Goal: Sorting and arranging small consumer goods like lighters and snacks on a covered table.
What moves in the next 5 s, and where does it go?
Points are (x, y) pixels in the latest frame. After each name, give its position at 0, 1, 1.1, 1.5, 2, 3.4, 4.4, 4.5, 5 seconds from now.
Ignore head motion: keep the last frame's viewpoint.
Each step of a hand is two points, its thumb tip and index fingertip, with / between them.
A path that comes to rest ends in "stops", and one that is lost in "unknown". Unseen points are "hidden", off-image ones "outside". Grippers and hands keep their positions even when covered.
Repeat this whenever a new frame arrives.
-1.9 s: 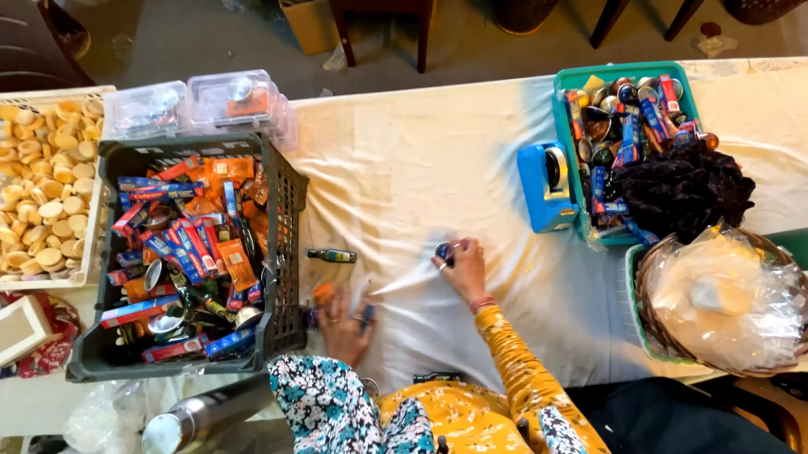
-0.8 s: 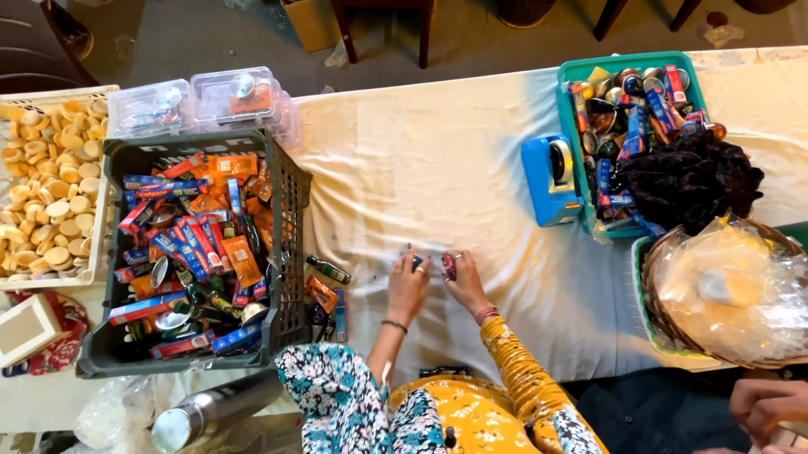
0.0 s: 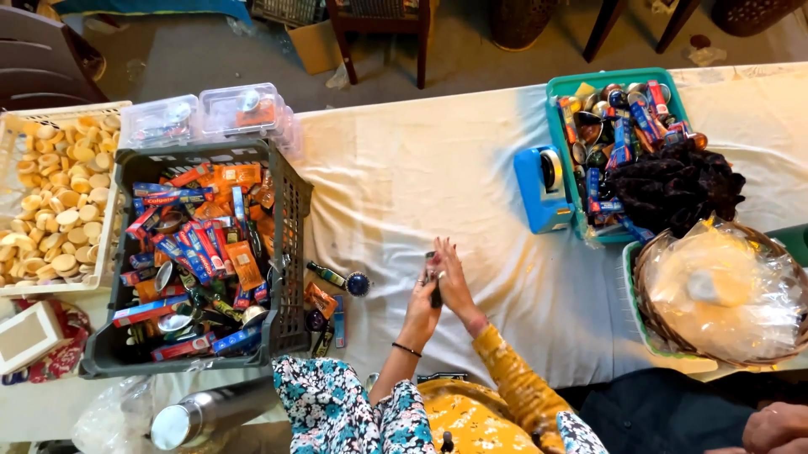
red patterned cloth: (433, 266) (428, 273) (430, 274) (446, 256) (455, 262) (463, 274) (470, 272) stops
small dark green bottle: (434, 288) (436, 262) (439, 270) (456, 235) (459, 240) (472, 256) (478, 253) stops
orange sachet: (321, 300) (321, 300) (321, 300) (321, 300) (321, 300) (312, 296) (430, 260) stops
left hand: (433, 276)/(433, 258) (436, 286)/(422, 274) (438, 291)/(424, 282) (398, 311)/(385, 303) (382, 343)/(373, 339) (329, 295)/(324, 285) (356, 304)/(348, 282) (367, 268)/(352, 245) (339, 295)/(332, 285)
right hand: (441, 261)/(438, 238) (433, 267)/(429, 263) (436, 258)/(434, 259) (449, 242)/(445, 245) (460, 246)/(456, 245) (473, 260)/(468, 261) (479, 259)/(471, 258) stops

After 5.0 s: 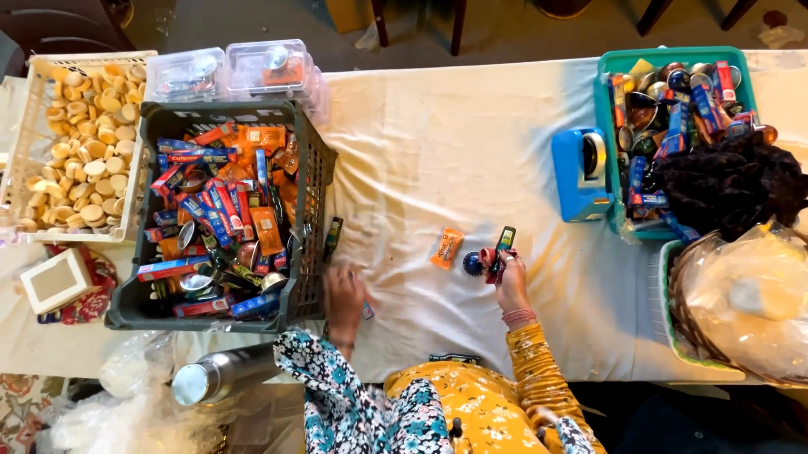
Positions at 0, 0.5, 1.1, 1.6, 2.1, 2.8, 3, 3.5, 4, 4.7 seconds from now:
red patterned cloth: (492, 264) (495, 263) (503, 268) (454, 270) (462, 257) (465, 266) (470, 266) (483, 269) (484, 257) (462, 277)
small dark green bottle: (504, 243) (507, 248) (520, 254) (450, 261) (466, 294) (451, 295) (462, 302) (479, 297) (483, 286) (465, 247)
red and blue toothpaste box: (366, 309) (366, 303) (443, 256) stops
left hand: (356, 277)/(350, 266) (383, 311)/(360, 302) (375, 252)/(351, 238) (441, 256)/(442, 236) (459, 277)/(454, 255) (458, 284)/(454, 269) (469, 293)/(457, 271) (472, 300)/(464, 283) (464, 283)/(467, 298) (442, 259)/(443, 259)
right hand: (503, 251)/(496, 249) (506, 251)/(499, 250) (515, 255)/(507, 252) (464, 264)/(470, 241) (475, 250)/(486, 228) (472, 265)/(478, 251) (473, 268)/(475, 257) (498, 252)/(483, 261) (494, 247)/(474, 254) (471, 267)/(460, 275)

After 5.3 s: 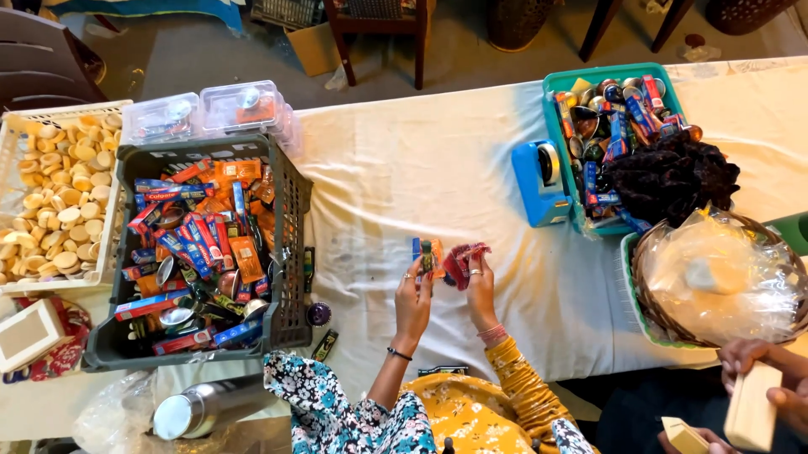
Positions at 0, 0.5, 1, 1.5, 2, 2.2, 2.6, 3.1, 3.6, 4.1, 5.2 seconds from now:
dark blue round cup: (449, 277) (449, 277) (449, 277) (453, 267) (439, 287) hidden hidden hidden (420, 272) (436, 275) (432, 281)
red patterned cloth: (462, 262) (455, 269) (512, 227) (491, 263) (442, 271) (425, 277) (422, 265) (422, 266) (435, 274) (443, 269) (433, 267)
small dark green bottle: (425, 259) (449, 283) (503, 219) (518, 232) stops
orange sachet: (436, 256) (436, 256) (424, 244) (385, 272) stops
red and blue toothpaste box: (415, 251) (415, 251) (408, 245) (369, 278) stops
left hand: (431, 277)/(424, 257) (458, 294)/(438, 263) (434, 271)/(433, 248) (451, 281)/(462, 261) (427, 277)/(435, 269) (416, 277)/(424, 268) (415, 280)/(421, 267) (411, 279)/(414, 263) (424, 279)/(418, 271) (429, 282)/(426, 274) (422, 275)/(431, 271)
right hand: (474, 255)/(461, 253) (453, 271)/(447, 269) (515, 240)/(522, 213) (508, 260)/(493, 248) (448, 284)/(440, 262) (437, 293)/(427, 272) (433, 284)/(427, 260) (432, 286)/(424, 267) (437, 279)/(433, 268) (450, 272)/(445, 262) (445, 276)/(436, 260)

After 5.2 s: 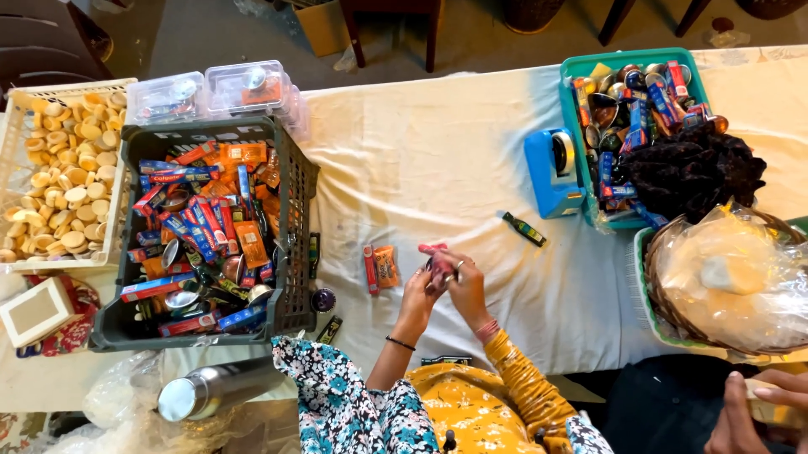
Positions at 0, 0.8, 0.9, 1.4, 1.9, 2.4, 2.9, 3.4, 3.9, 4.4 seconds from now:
dark blue round cup: (436, 274) (430, 257) (434, 257) (435, 252) (432, 284) (501, 255) stops
red patterned cloth: (437, 260) (445, 271) (453, 266) (446, 267) (432, 257) (535, 239) (431, 257) (450, 261) (463, 262) (436, 291)
red and blue toothpaste box: (370, 270) (370, 270) (370, 270) (370, 270) (370, 270) (375, 259) (428, 258) (456, 273) (460, 275) (427, 257)
left hand: (426, 267)/(435, 263) (422, 259)/(420, 250) (425, 261)/(421, 252) (436, 269)/(430, 246) (422, 265)/(436, 272) (387, 276)/(370, 262) (432, 282)/(430, 267) (445, 291)/(432, 273) (438, 281)/(437, 277) (425, 245)/(424, 237)
right hand: (449, 270)/(440, 252) (453, 268)/(446, 256) (459, 264)/(451, 251) (451, 264)/(447, 257) (434, 270)/(433, 246) (533, 245)/(535, 230) (426, 261)/(431, 241) (467, 243)/(456, 241) (479, 252)/(463, 243) (446, 266)/(435, 284)

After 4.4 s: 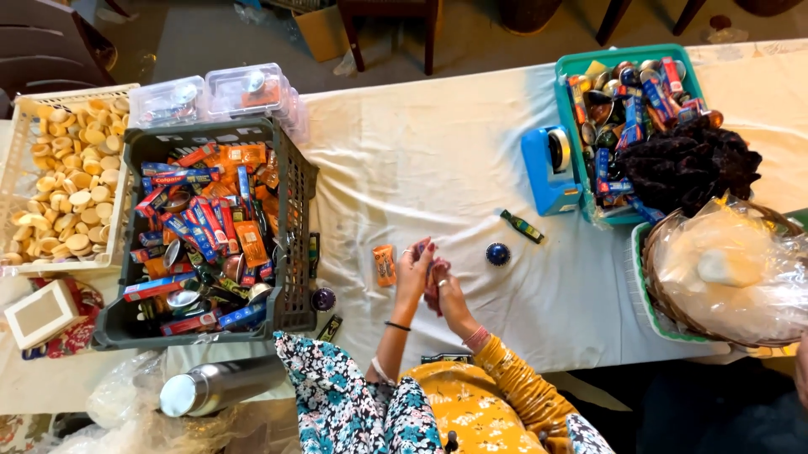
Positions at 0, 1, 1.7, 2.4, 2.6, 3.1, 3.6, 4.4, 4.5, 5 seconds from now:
red patterned cloth: (433, 290) (475, 263) (436, 270) (442, 278) (446, 276) (453, 286) (406, 274) (463, 271) (452, 267) (476, 289)
small dark green bottle: (447, 358) (447, 358) (447, 358) (447, 358) (447, 358) (447, 358) (447, 358) (447, 358) (447, 358) (459, 371)
orange sachet: (384, 265) (384, 265) (384, 265) (384, 265) (384, 265) (378, 256) (411, 255) (440, 275) (439, 273) (468, 283)
red and blue toothpaste box: (423, 256) (462, 282) (437, 247) (443, 267) (443, 263) (491, 243) stops
left hand: (421, 245)/(420, 237) (455, 300)/(453, 289) (427, 269)/(422, 275) (438, 289)/(429, 267) (441, 290)/(431, 264) (386, 266)/(378, 246) (384, 269)/(413, 255) (431, 275)/(436, 258) (432, 277)/(434, 263) (459, 382)/(466, 359)
right hand: (443, 265)/(431, 284) (485, 256)/(471, 255) (441, 271)/(430, 266) (450, 271)/(435, 276) (450, 277)/(431, 277) (465, 282)/(454, 283) (416, 295)/(411, 265) (477, 261)/(452, 252) (460, 272)/(448, 279) (486, 278)/(473, 268)

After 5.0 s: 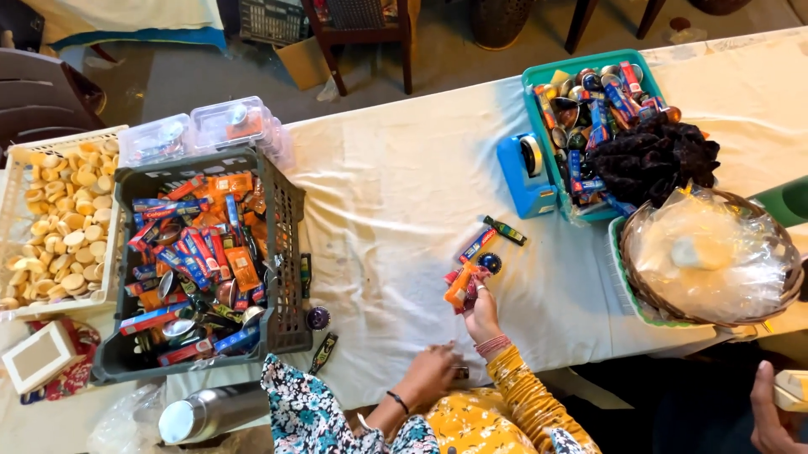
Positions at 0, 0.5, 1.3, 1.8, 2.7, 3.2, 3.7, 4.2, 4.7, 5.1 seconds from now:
red patterned cloth: (468, 290) (472, 275) (444, 280) (436, 257) (425, 276) (451, 254) (425, 261) (432, 291) (434, 281) (432, 266)
small dark green bottle: (458, 372) (452, 372) (326, 286) stops
orange sachet: (461, 285) (464, 274) (445, 269) (433, 268) (417, 260) (422, 274) (424, 268) (417, 276) (406, 280) (413, 295)
left hand: (460, 383)/(465, 360) (452, 383)/(451, 363) (443, 301)/(439, 275) (435, 277)/(436, 263) (411, 258)/(421, 253) (428, 278)/(422, 273) (421, 280)/(417, 280) (411, 269)/(418, 268) (408, 285)/(404, 279) (429, 295)/(434, 281)
right hand: (477, 278)/(464, 269) (483, 265)/(471, 257) (459, 272)/(446, 267) (446, 266)/(432, 259) (428, 290)/(422, 274) (449, 267)/(443, 260) (433, 277)/(424, 276) (432, 279)/(427, 295) (444, 280)/(432, 282) (440, 266)/(437, 262)

